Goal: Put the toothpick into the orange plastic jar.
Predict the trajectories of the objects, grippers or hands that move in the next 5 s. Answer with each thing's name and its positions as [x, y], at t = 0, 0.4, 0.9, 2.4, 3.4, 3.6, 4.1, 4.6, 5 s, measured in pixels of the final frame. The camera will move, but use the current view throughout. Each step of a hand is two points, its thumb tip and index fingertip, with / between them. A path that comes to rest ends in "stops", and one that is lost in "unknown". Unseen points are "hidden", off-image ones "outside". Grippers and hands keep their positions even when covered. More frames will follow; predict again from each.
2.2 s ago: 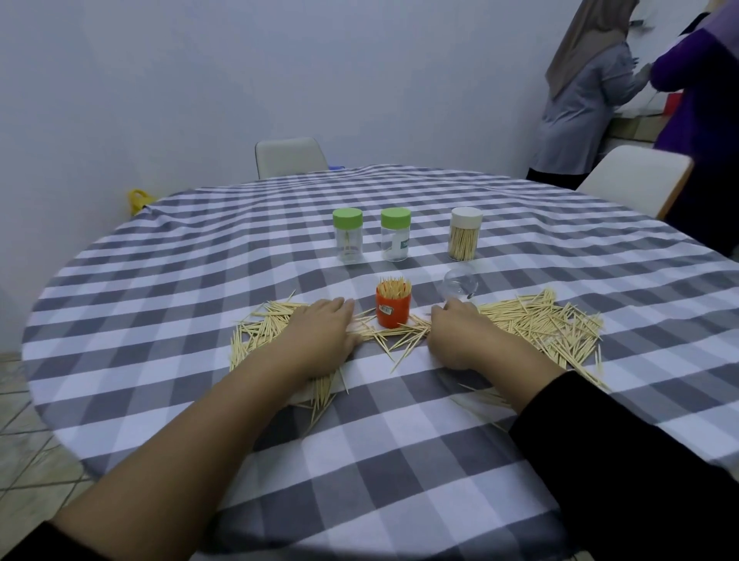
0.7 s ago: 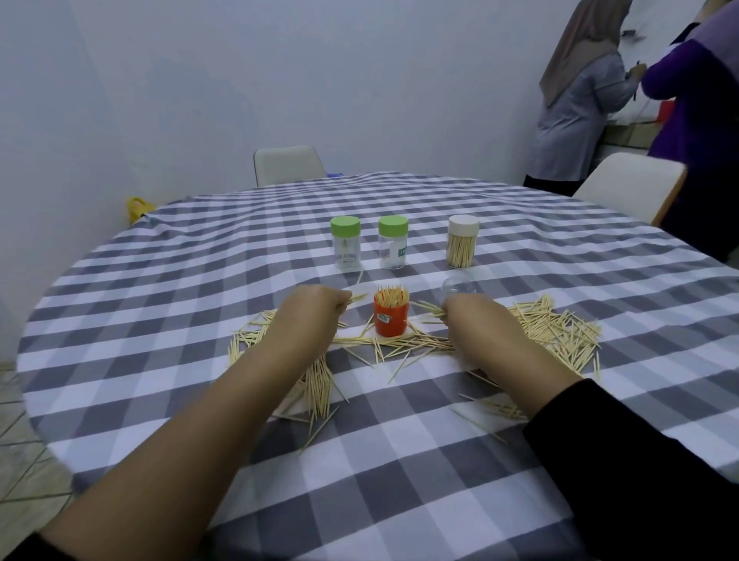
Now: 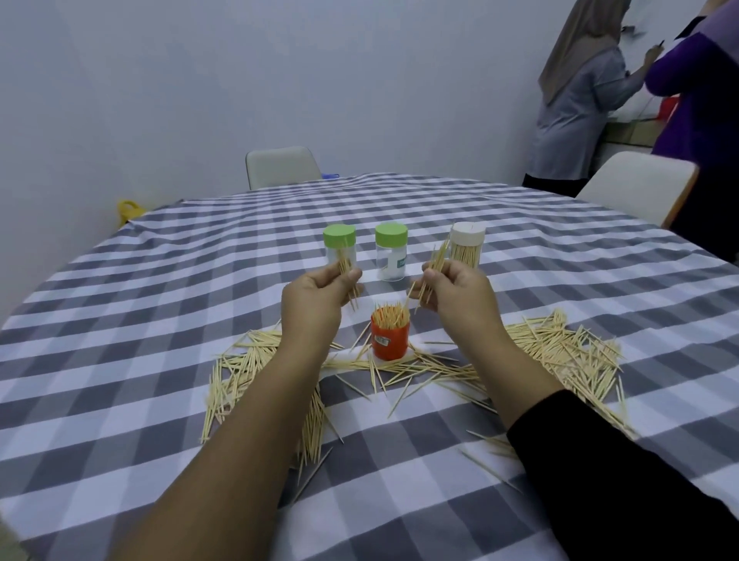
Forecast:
bunch of wooden toothpicks: [348, 279] [365, 282] [378, 296] hidden hidden hidden hidden hidden hidden
bunch of wooden toothpicks: [432, 274] [420, 276] [406, 291] hidden hidden hidden hidden hidden hidden
left hand: [358, 272]/[350, 263] [378, 277]/[377, 270] [388, 297]/[391, 289] [394, 335]/[391, 284] [396, 360]/[357, 298] [393, 391]/[368, 361] [360, 476]/[316, 438] [335, 412]/[328, 415] [312, 458]/[333, 450]
right hand: [429, 267]/[417, 273] [415, 273]/[401, 276] [398, 293]/[385, 291] [378, 309]/[375, 277] [419, 362]/[437, 364] [451, 469]/[467, 446] [454, 459]/[459, 456] [428, 379]/[427, 386] [419, 382]/[418, 382]

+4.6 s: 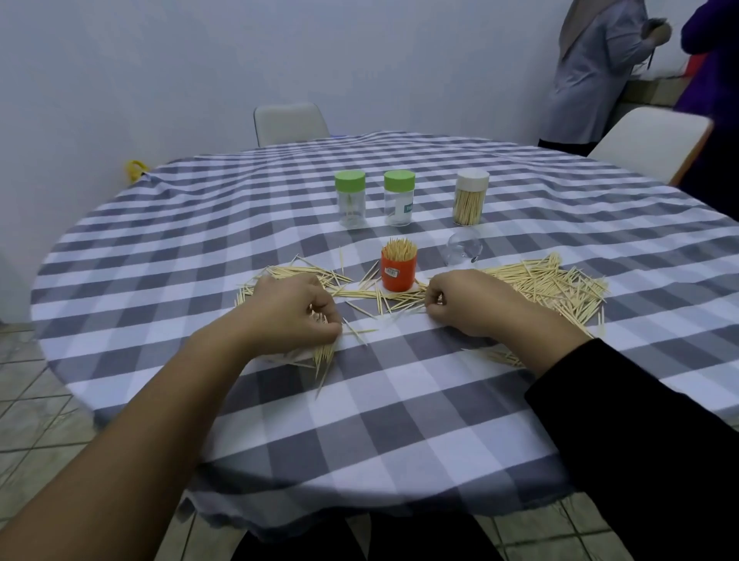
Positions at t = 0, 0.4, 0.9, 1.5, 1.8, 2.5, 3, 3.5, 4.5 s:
bunch of wooden toothpicks: hidden hidden hidden hidden hidden hidden [360, 228] [381, 230] hidden
bunch of wooden toothpicks: hidden hidden hidden hidden hidden hidden [438, 222] [418, 226] hidden
left hand: [346, 326]/[340, 330] [328, 360]/[345, 354] [359, 315]/[360, 310] [344, 294]/[363, 285] [341, 300]/[362, 280] [331, 286]/[357, 265] [369, 220]/[366, 203] [388, 218]/[386, 206] [396, 230]/[410, 232]
right hand: [429, 303]/[428, 310] [421, 306]/[420, 308] [426, 294]/[425, 279] [435, 293]/[421, 282] [451, 299]/[440, 289] [455, 285]/[444, 284] [432, 213]/[423, 211] [417, 218]/[412, 213] [409, 228]/[411, 201]

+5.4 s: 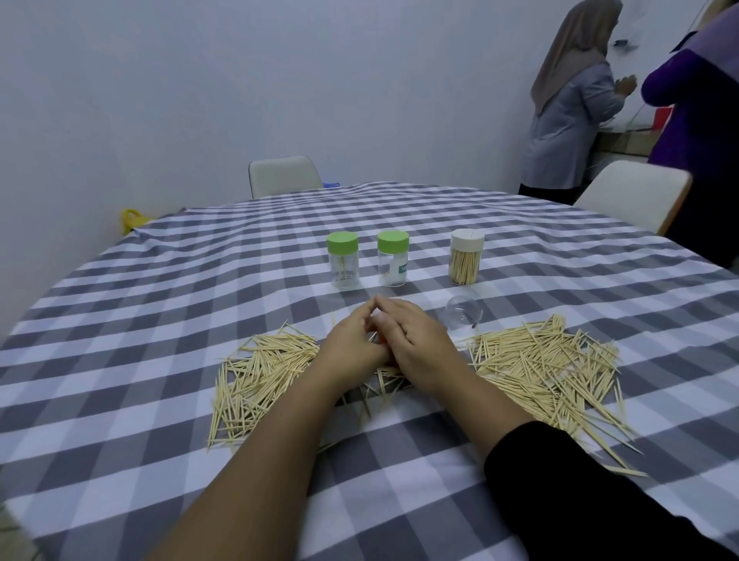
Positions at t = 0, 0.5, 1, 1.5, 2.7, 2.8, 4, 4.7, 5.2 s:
bunch of wooden toothpicks: hidden hidden hidden hidden hidden hidden [345, 285] [373, 294] [388, 301]
bunch of wooden toothpicks: hidden hidden hidden hidden hidden hidden [433, 267] [417, 289] [413, 297]
left hand: [389, 342]/[396, 302] [400, 350]/[372, 303] [409, 406]/[375, 341] [355, 357]/[361, 356] [310, 363]/[333, 351] [307, 357]/[329, 348] [339, 271]/[337, 257] [371, 279]/[368, 267] [391, 299]/[397, 290]
right hand: [380, 313]/[371, 293] [420, 306]/[408, 293] [496, 428]/[492, 382] [486, 381]/[471, 374] [448, 369]/[433, 353] [446, 368]/[432, 356] [429, 264]/[419, 263] [413, 286]/[403, 285] [404, 294]/[395, 291]

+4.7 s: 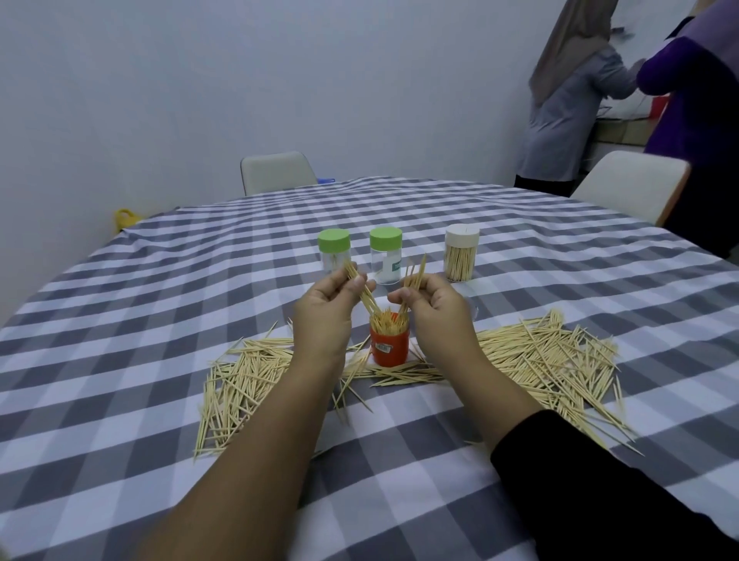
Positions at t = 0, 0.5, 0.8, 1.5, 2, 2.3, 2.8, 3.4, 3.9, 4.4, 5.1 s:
bunch of wooden toothpicks: [365, 294] [380, 301] hidden hidden hidden hidden hidden hidden hidden hidden hidden
left hand: [362, 278]/[359, 266] [383, 298]/[389, 289] [379, 296]/[384, 285] [407, 352]/[399, 302] [389, 341]/[377, 278] [405, 340]/[364, 278] [401, 337]/[386, 283] [387, 337]/[352, 273] [390, 345]/[365, 280] [300, 380]/[330, 327] [284, 368]/[297, 359]
right hand: [405, 285]/[396, 284] [397, 293]/[387, 291] [406, 288]/[395, 279] [400, 303]/[386, 288] [369, 310]/[379, 276] [396, 292]/[383, 290] [394, 297]/[378, 288] [374, 318]/[359, 279] [372, 312]/[367, 275] [471, 352]/[443, 332] [451, 358]/[437, 350]

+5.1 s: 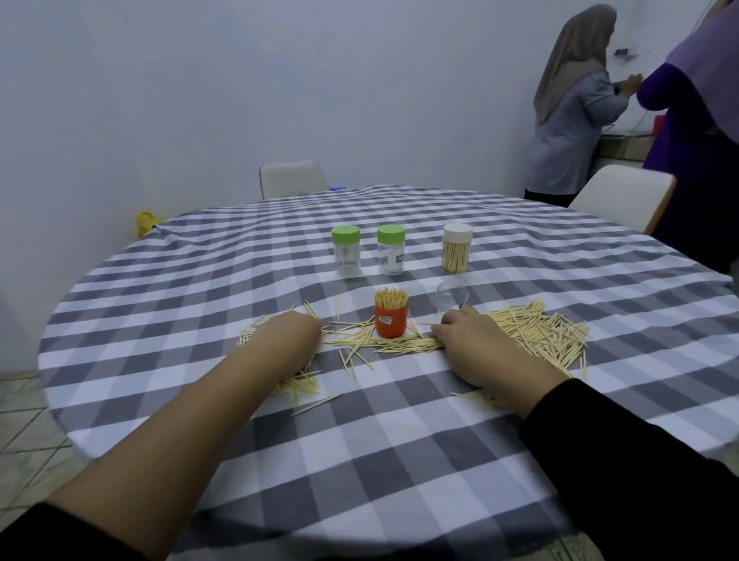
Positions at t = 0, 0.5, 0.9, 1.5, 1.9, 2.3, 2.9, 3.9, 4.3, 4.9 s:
bunch of wooden toothpicks: hidden hidden [337, 282] [347, 263] [365, 264] [374, 270] [380, 284] hidden hidden hidden
bunch of wooden toothpicks: hidden hidden [427, 299] [420, 260] [419, 264] [413, 272] [413, 271] [399, 280] hidden hidden
left hand: [301, 337]/[312, 332] [299, 330]/[316, 319] [341, 277]/[344, 282] [347, 249]/[348, 237] [361, 248]/[366, 237] [370, 253]/[375, 243] [381, 271]/[389, 270] [408, 323]/[407, 284] [407, 306]/[402, 279] [396, 319]/[391, 311]
right hand: [442, 332]/[432, 327] [434, 332]/[427, 331] [437, 306]/[430, 311] [417, 259]/[406, 259] [416, 264]/[406, 265] [409, 271]/[398, 270] [409, 266]/[398, 267] [403, 273]/[392, 273] [404, 273]/[390, 268] [382, 287]/[376, 268]

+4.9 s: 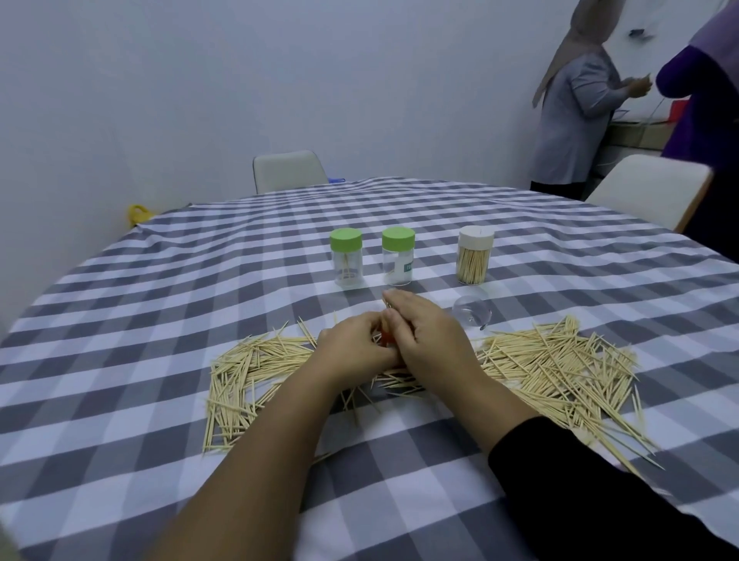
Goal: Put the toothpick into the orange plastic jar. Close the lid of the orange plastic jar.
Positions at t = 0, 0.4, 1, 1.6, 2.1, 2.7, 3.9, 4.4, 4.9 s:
orange plastic jar: [391, 342] [391, 342] [391, 342] [391, 342] [402, 336] [401, 332] [401, 329] [402, 339] [400, 343]
clear plastic lid: [472, 311] [472, 311] [458, 305] [446, 300] [421, 309] [422, 309] [415, 300] [412, 305] [405, 308]
left hand: [407, 347]/[401, 335] [403, 342]/[395, 339] [380, 340]/[387, 327] [409, 357]/[391, 300] [415, 332]/[387, 281] [419, 327]/[404, 299] [421, 326]/[409, 301] [419, 325]/[403, 306] [415, 338]/[403, 323]
right hand: [390, 308]/[382, 283] [393, 309]/[385, 301] [446, 308]/[443, 275] [444, 286]/[454, 272] [423, 290]/[428, 298] [419, 292]/[424, 298] [406, 297]/[423, 288] [395, 316]/[407, 282] [384, 324]/[395, 291]

